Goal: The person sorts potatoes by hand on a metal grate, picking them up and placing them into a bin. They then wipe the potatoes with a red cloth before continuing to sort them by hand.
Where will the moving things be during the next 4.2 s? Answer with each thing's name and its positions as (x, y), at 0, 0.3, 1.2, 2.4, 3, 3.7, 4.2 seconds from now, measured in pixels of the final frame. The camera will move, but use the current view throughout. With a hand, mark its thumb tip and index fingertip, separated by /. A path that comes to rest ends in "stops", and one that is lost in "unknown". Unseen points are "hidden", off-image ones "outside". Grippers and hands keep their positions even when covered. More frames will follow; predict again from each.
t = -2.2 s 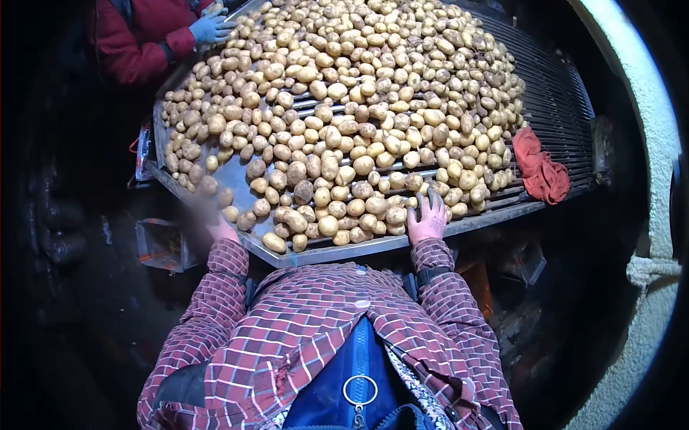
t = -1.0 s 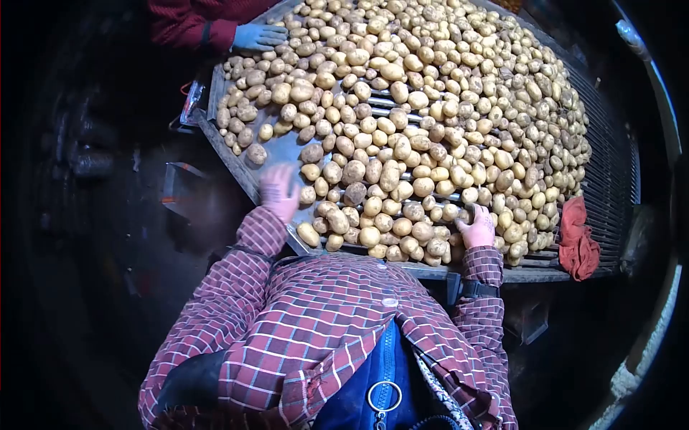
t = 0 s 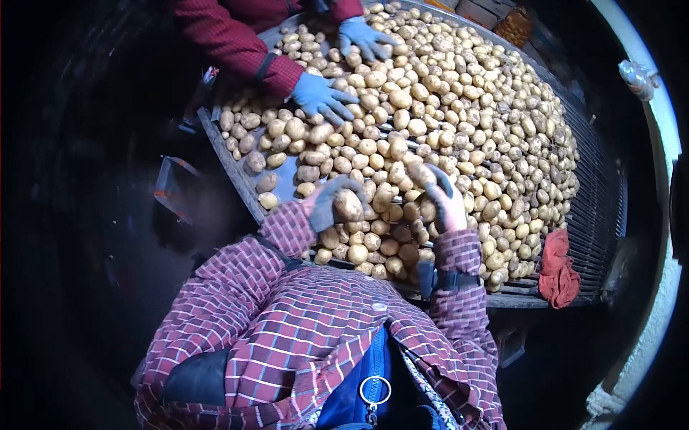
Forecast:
large oval potato: (348, 205) (346, 227) (181, 186) hidden hidden hidden hidden
brownish oval potato: (421, 174) (357, 200) (182, 174) hidden hidden hidden hidden
small yellow potato: hidden hidden hidden hidden (406, 136) (186, 187) hidden
left hand: (347, 184)/(363, 188) (349, 182)/(380, 196) (166, 168)/(178, 173) (402, 156)/(406, 142) (399, 152)/(393, 134) (200, 171)/(201, 171) (252, 189)/(237, 191)
right hand: (423, 182)/(422, 168) (397, 206)/(404, 178) (416, 198)/(419, 187) (395, 259)/(393, 248) (399, 252)/(398, 246) (401, 249)/(399, 238) (467, 267)/(477, 255)

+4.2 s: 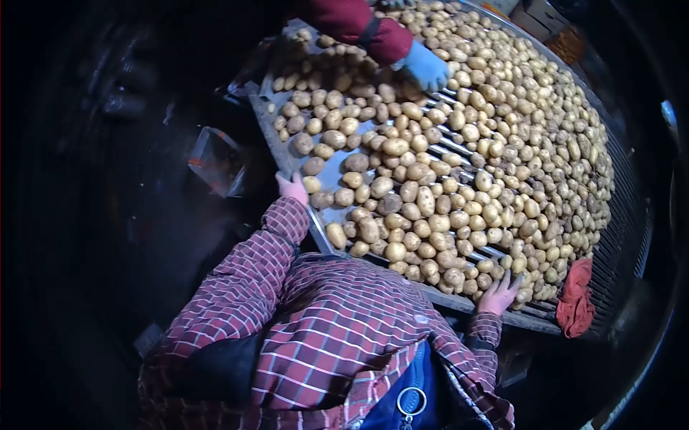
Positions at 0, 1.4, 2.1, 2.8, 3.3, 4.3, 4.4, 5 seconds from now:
round yellow potato: hidden hidden (555, 278) (489, 240) (231, 174) hidden hidden hidden
left hand: (295, 171)/(278, 170) (292, 163)/(276, 163) (286, 163)/(274, 162) (423, 207)/(430, 189) (215, 176)/(236, 168) (305, 168)/(276, 160) (305, 168)/(276, 161) (299, 166)/(272, 160)
right hand: (499, 281)/(509, 270) (496, 285)/(510, 275) (554, 278)/(561, 272) (506, 246)/(495, 234) (497, 256)/(495, 246) (525, 298)/(534, 295) stops

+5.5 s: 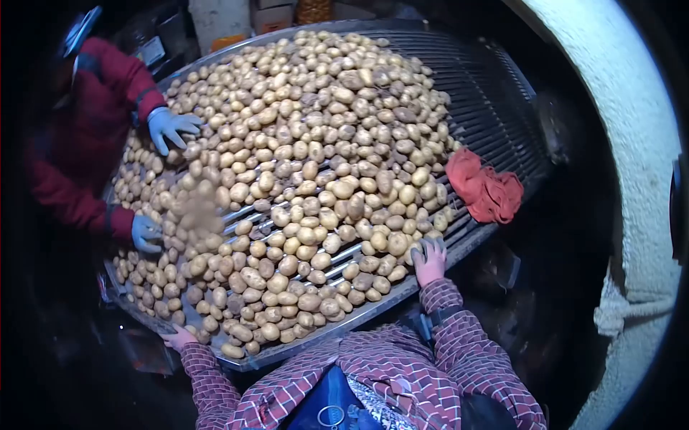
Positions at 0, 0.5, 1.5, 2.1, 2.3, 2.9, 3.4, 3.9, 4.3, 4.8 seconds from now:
red cloth: (484, 189) (481, 181) (499, 227) (492, 140) (408, 123) (440, 99) (407, 127) (429, 180) (429, 164) (457, 119)
pile of potatoes: (291, 188) (291, 188) (291, 188) (291, 188) (291, 188) (299, 189) (299, 198) (290, 184) (291, 184) (304, 204)
left hand: (173, 325)/(158, 334) (170, 325)/(156, 336) (175, 326)/(160, 331) (185, 336)/(168, 337) (209, 347)/(194, 352) (233, 366)/(229, 372) (240, 360)/(234, 374) (241, 357)/(226, 368) (230, 360)/(219, 366) (229, 364)/(221, 369)
right hand: (416, 252)/(424, 241) (473, 194)/(491, 186) (518, 250)/(524, 242) (504, 172)/(516, 163) (425, 129)/(438, 111) (422, 100)/(428, 85) (406, 132)/(407, 122) (412, 209)/(412, 187) (414, 169)/(415, 145) (448, 124)/(456, 112)

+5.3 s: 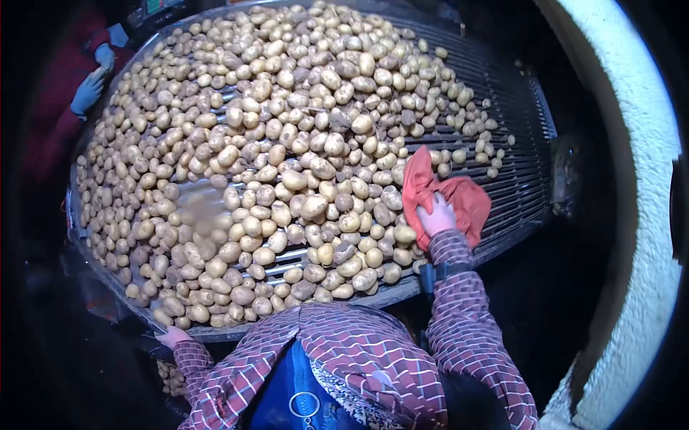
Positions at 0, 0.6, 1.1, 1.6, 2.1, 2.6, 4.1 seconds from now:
red cloth: (444, 200) (322, 112) (348, 99) (399, 118) (447, 169) (389, 188) (406, 131)
pile of potatoes: (274, 167) (237, 154) (241, 155) (262, 151) (283, 151) (239, 168) (178, 224)
right hand: (421, 209)/(431, 196) (297, 116)/(303, 81) (324, 94)/(345, 80) (392, 104)/(409, 89) (440, 163)/(458, 153) (360, 211)/(370, 175) (431, 127)/(462, 71)

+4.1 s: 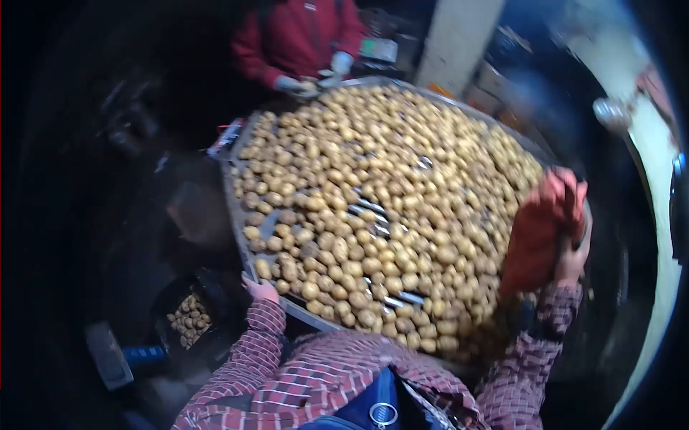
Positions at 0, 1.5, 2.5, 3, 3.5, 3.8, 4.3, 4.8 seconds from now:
red cloth: (546, 229) (471, 250) (519, 231) (516, 279) (517, 319) (472, 252) (526, 251) (448, 206)
pile of potatoes: (382, 215) (432, 222) (433, 237) (445, 253) (448, 239) (454, 227) (445, 218) (433, 217)
right hand: (557, 230)/(578, 205) (450, 262)/(461, 241) (515, 224)/(528, 209) (505, 294)/(516, 275) (493, 327)/(510, 311) (457, 269)/(459, 243) (520, 253)/(535, 236) (423, 216)/(423, 200)

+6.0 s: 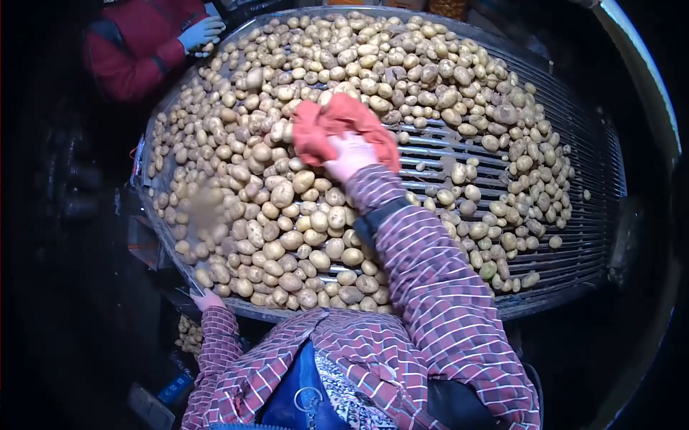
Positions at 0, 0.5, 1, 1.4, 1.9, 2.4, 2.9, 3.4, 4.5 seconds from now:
red cloth: (342, 131) (504, 171) (372, 136) (377, 175) (478, 135) (425, 86) (379, 132) (455, 136) (437, 183)
pile of potatoes: (334, 167) (330, 168) (297, 172) (306, 177) (327, 149) (316, 140) (327, 132) (335, 157) (372, 161)
left hand: (204, 287)/(191, 288) (206, 288)/(192, 288) (206, 288)/(192, 287) (205, 286)/(185, 286) (263, 170)/(253, 153) (265, 171)/(258, 150) (264, 164)/(258, 150) stops
right hand: (329, 159)/(331, 142) (471, 177)/(482, 164) (325, 148)/(337, 136) (353, 218)/(358, 198) (470, 130)/(487, 127) (380, 68)/(392, 68) (340, 164)/(341, 147) (441, 128)/(448, 117) (394, 183)/(392, 169)

